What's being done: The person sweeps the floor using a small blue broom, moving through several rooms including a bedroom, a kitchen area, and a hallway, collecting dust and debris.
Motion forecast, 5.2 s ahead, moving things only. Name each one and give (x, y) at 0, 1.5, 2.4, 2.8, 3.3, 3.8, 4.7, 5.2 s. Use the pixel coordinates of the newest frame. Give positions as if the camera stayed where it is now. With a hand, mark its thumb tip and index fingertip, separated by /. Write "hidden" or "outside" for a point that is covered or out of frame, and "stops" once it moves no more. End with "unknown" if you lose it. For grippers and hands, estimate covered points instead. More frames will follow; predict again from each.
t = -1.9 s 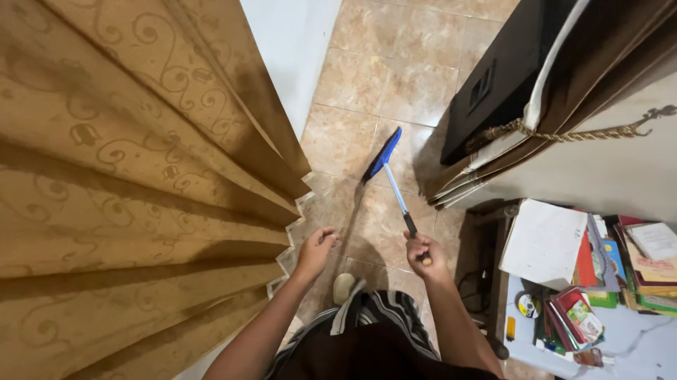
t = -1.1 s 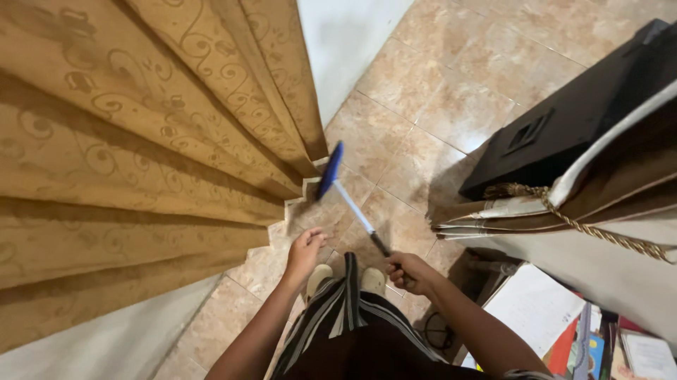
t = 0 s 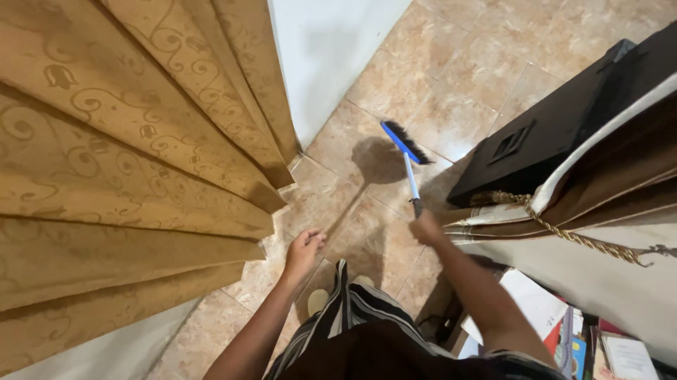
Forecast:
small blue broom: (409, 172) (365, 96) (431, 19) outside (508, 20) outside outside (576, 8)
left hand: (318, 236)/(321, 231) (350, 76)/(353, 78) (432, 2)/(431, 7) outside outside outside outside outside
right hand: (412, 225)/(414, 217) (424, 128)/(426, 131) (469, 46)/(467, 49) (493, 40)/(494, 41) (478, 24)/(480, 25) (508, 16)/(504, 18) (530, 7)/(523, 4) (563, 3)/(565, 7)

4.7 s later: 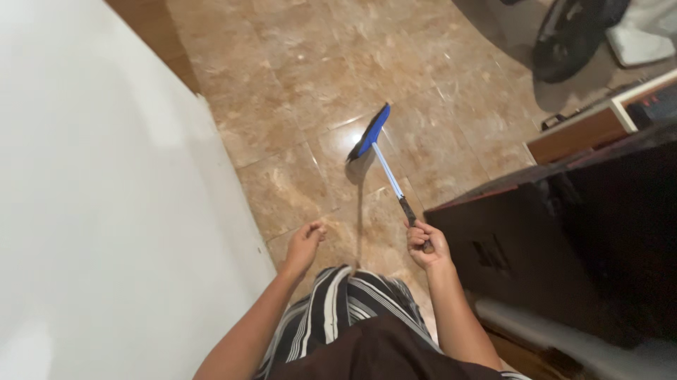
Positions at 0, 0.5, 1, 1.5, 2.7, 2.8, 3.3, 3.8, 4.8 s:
small blue broom: (382, 160) (438, 166) (465, 113) (452, 85) outside outside outside outside outside
left hand: (321, 233)/(323, 227) (361, 175)/(361, 172) (408, 124)/(407, 122) (404, 55)/(405, 56) outside outside outside outside outside
right hand: (419, 222)/(407, 222) (423, 171)/(429, 173) (484, 154)/(476, 154) (426, 87)/(430, 90) outside outside outside outside outside

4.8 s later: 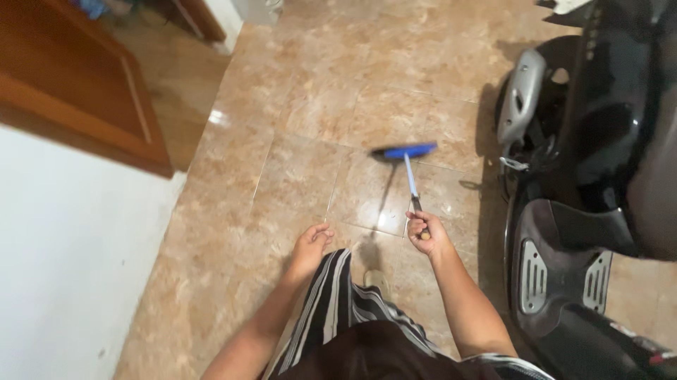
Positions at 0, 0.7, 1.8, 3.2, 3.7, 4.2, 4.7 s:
small blue broom: (409, 170) (277, 315) outside (208, 252) (232, 174) (148, 213) (229, 114)
left hand: (326, 234)/(330, 226) (304, 291)/(304, 282) outside (198, 339)/(201, 328) (192, 289)/(195, 281) (129, 242)/(136, 235) (147, 202)/(153, 197)
right hand: (413, 215)/(410, 217) (350, 294)/(354, 295) (302, 361)/(302, 359) (256, 237)/(262, 237) (260, 204)/(262, 204) (200, 201)/(202, 201) (236, 164)/(239, 162)

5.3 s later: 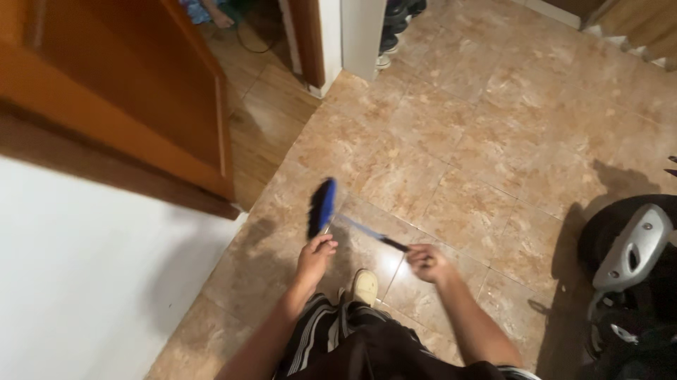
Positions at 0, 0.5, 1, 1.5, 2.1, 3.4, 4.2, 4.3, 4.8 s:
small blue broom: (351, 224) (434, 149) (356, 151) (441, 79) (442, 79) (529, 1) (531, 34) (546, 42) (481, 182)
left hand: (329, 244)/(332, 238) (354, 214)/(356, 208) (354, 137)/(357, 136) (363, 105)/(365, 106) (426, 67)/(427, 69) outside/(453, 1) (472, 11)/(472, 17) (477, 23)/(478, 29) (490, 84)/(491, 91)
right hand: (410, 245)/(410, 247) (424, 208)/(429, 206) (395, 166)/(400, 169) (418, 133)/(421, 132) (487, 111)/(494, 114) (494, 40)/(500, 39) (511, 71)/(513, 73) (505, 80)/(512, 83) (453, 184)/(452, 185)

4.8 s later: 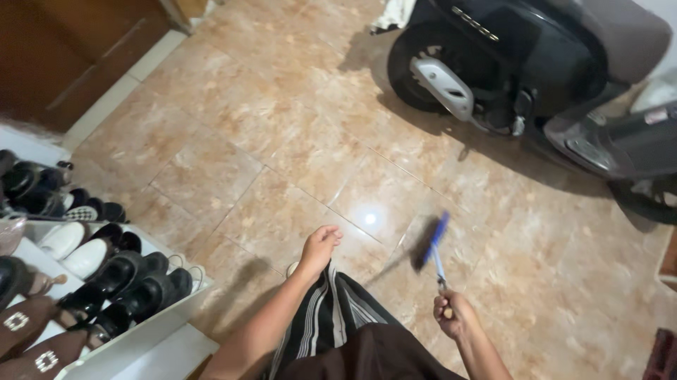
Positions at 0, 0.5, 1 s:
small blue broom: (437, 256) (382, 212) (452, 207)
left hand: (335, 235)/(338, 229) (349, 232)/(352, 227) (358, 205)/(361, 201)
right hand: (440, 288)/(443, 292) (392, 251)/(397, 252) (437, 264)/(439, 266)

